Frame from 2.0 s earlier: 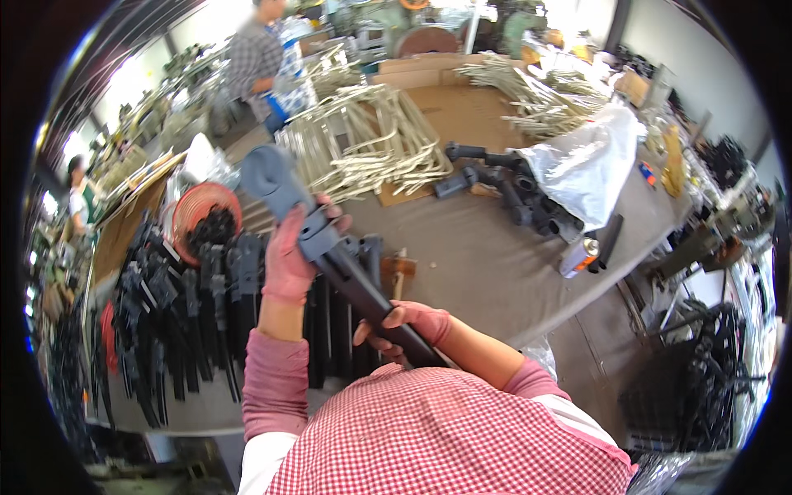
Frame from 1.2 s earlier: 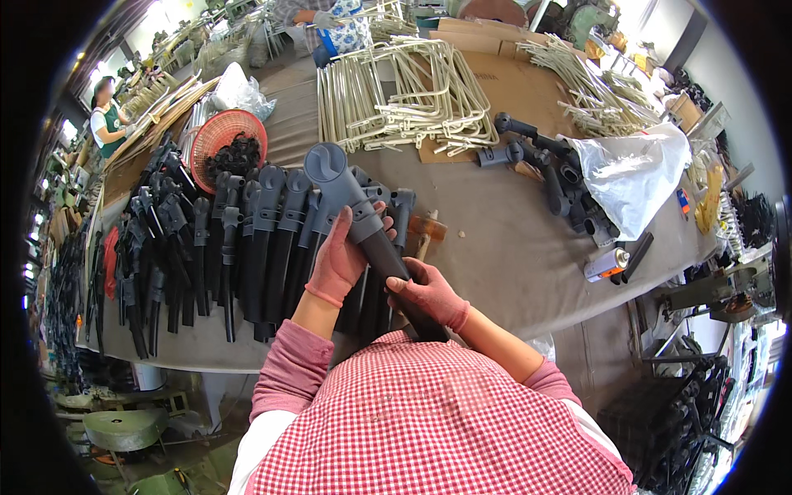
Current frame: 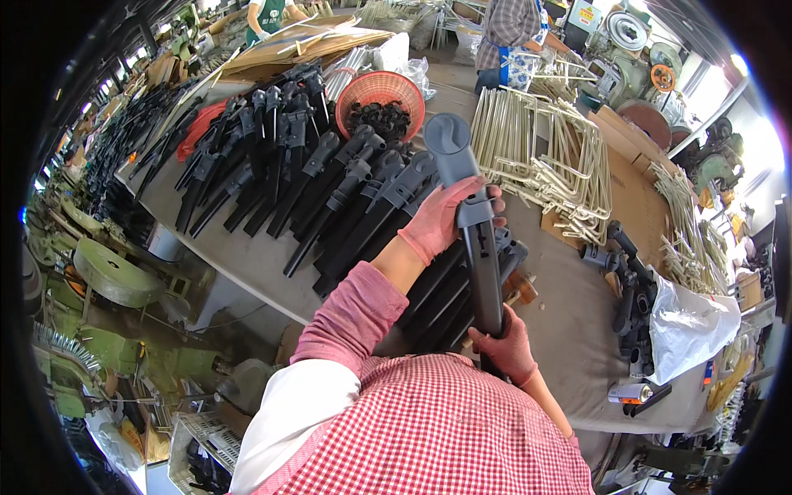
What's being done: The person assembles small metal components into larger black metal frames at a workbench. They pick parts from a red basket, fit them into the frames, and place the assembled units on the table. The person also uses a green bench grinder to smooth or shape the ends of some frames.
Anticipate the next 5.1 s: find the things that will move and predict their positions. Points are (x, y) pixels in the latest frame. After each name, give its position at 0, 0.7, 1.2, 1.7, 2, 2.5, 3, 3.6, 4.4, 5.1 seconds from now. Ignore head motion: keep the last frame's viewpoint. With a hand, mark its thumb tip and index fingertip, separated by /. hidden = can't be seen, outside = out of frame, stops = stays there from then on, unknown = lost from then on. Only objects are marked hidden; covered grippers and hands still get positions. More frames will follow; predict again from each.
gray plastic hinge joint: (457, 161) (543, 238) (552, 298) (552, 298) (552, 298) (526, 270) stops
black metal tube: (485, 285) (528, 332) (499, 338) (499, 338) (499, 338) (482, 323) (423, 217) hidden hidden hidden
wooden-handled mallet: (519, 292) (519, 292) (506, 295) (563, 322) (568, 342) stops
red plastic basket of parts: (380, 109) (380, 109) (380, 109) (380, 109) (380, 109) (380, 109) (383, 112) (378, 106) (275, 103) (318, 220)
left hand: (474, 178)/(485, 181) (426, 276)/(433, 276) (402, 351)/(402, 350) (415, 341)/(419, 341) (375, 339)/(379, 336) (291, 263)/(289, 252) (353, 138)/(353, 142) (350, 123)/(352, 122) (244, 153)/(246, 153) (257, 263)/(239, 256)
right hand: (472, 333)/(479, 315) (519, 324)/(533, 321) (483, 311)/(505, 305) (552, 326)/(554, 325) (533, 324)/(554, 323) (504, 309)/(522, 307) (372, 197)/(369, 177) (336, 171)/(345, 162) (342, 175)/(347, 159) (368, 260)/(361, 256)

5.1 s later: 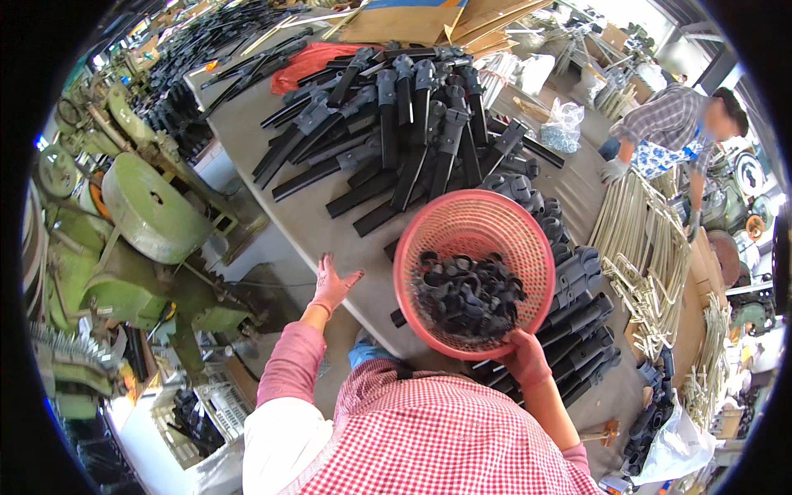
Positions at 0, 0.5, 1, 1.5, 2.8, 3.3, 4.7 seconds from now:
red plastic basket of parts: (474, 275) (518, 286) (502, 259) (381, 191) (371, 193) stops
left hand: (359, 270)/(335, 250) (391, 218)/(382, 184) (402, 196)/(393, 168) (319, 201)/(309, 188) (352, 205)/(347, 196) (353, 211)/(353, 204) (382, 201)/(391, 195)
right hand: (508, 336)/(498, 324) (518, 363)/(515, 350) (513, 335)/(508, 327) (420, 241)/(419, 239) (384, 233)/(383, 223) (388, 231)/(388, 226) (394, 202)/(385, 215)

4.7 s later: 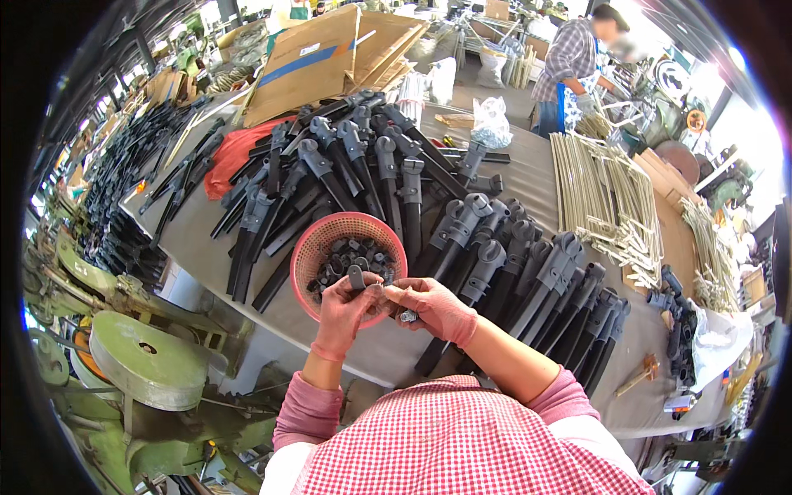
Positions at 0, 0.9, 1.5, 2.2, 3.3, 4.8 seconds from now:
small black U-shaped clip: (356, 278) (381, 287) (395, 290) (385, 338) (388, 305) (388, 320)
handful of metal springs: (405, 313) (430, 315) (434, 308) (401, 350) (422, 327) (424, 335)
left hand: (376, 288)/(380, 278) (398, 292)/(405, 291) (398, 305)/(406, 293) (378, 345)/(384, 342) (396, 317)/(395, 308) (395, 330)/(392, 322)
right hand: (389, 287)/(384, 300) (422, 298)/(415, 289) (420, 308)/(417, 301) (390, 355)/(393, 345) (412, 304)/(408, 308) (401, 317)/(403, 324)

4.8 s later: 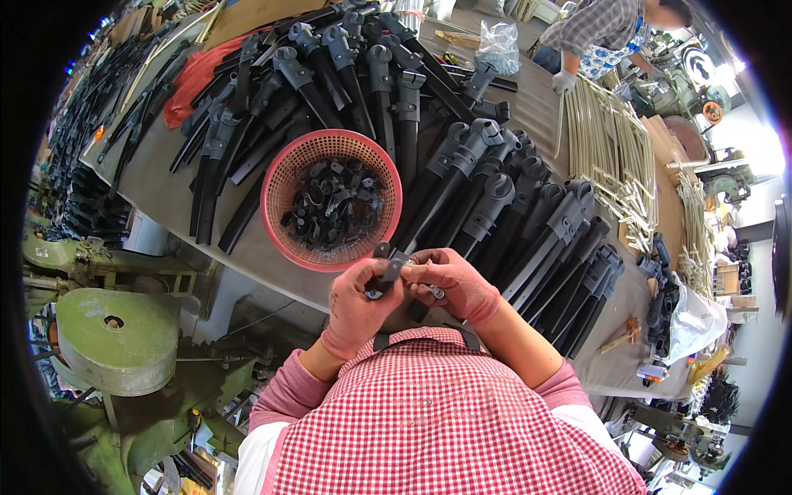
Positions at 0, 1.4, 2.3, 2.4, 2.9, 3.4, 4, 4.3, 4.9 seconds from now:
small black U-shaped clip: hidden hidden hidden hidden (366, 220) (391, 238) (393, 273) stops
handful of metal springs: (432, 290) (434, 281) (405, 280) (405, 281) (413, 287) (429, 274) (412, 290) (412, 286) (412, 280)
left hand: (395, 281)/(392, 272) (388, 270)/(401, 272) (376, 269)/(380, 264) (367, 252)/(366, 242) (365, 229)/(366, 227) (381, 248)/(390, 247) (383, 281)/(389, 275) (334, 254)/(324, 239) (330, 231)/(333, 229)
right hand: (405, 267)/(406, 273) (412, 265)/(406, 260) (396, 285)/(401, 273) (399, 285)/(405, 277) (405, 269)/(395, 270) (415, 241)/(411, 247) (395, 297)/(395, 279) (416, 292)/(418, 286) (415, 259)/(407, 264)

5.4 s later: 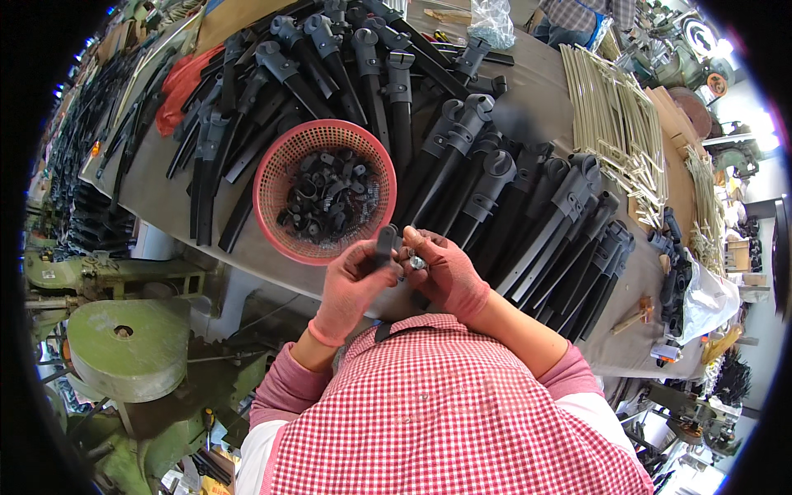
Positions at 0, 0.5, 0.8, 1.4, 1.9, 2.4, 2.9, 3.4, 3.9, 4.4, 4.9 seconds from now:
small black U-shaped clip: (385, 244) (394, 259) (376, 262) (378, 249) (378, 255) (373, 245) (377, 245) (389, 251) (381, 247) (363, 243) (380, 250)
handful of metal springs: (416, 262) (411, 271) (401, 261) (417, 272) (420, 270) (408, 265) (414, 274) (410, 257) (413, 271) (399, 258) (403, 262)
right hand: (413, 227)/(405, 243) (411, 235)/(400, 246) (413, 235)/(392, 240) (409, 237)/(401, 240) (404, 250)/(398, 241) (403, 249)/(397, 243) (411, 253)/(409, 259) (411, 252)/(413, 259) (412, 257)/(406, 257) (409, 258)/(397, 259) (411, 272)/(403, 272)

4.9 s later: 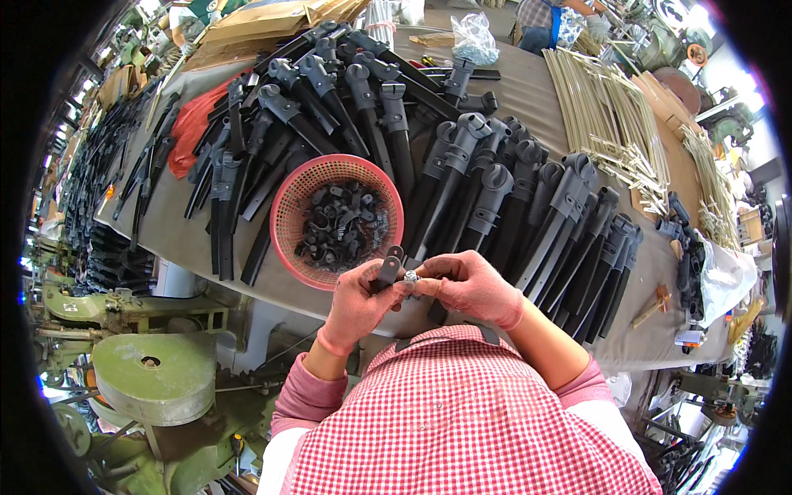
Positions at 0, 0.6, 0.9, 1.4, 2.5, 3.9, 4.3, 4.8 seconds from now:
small black U-shaped clip: (390, 269) (380, 261) (378, 271) (379, 282) (367, 270) (376, 263) (394, 259) (412, 267)
handful of metal springs: (412, 277) (429, 287) (413, 269) (447, 307) (431, 285) (430, 284) (434, 272) (426, 291)
left hand: (406, 285)/(405, 279) (396, 270)/(400, 270) (402, 274)/(400, 272) (406, 299)/(414, 276) (401, 277)/(404, 271) (400, 265)/(404, 266) (392, 267)/(409, 274) (401, 279)/(407, 274)
right hand: (420, 285)/(413, 286) (422, 263)/(414, 282) (413, 264)/(408, 270) (424, 290)/(414, 310) (422, 263)/(412, 274) (424, 262)/(416, 261) (434, 253)/(410, 249) (420, 277)/(414, 272)

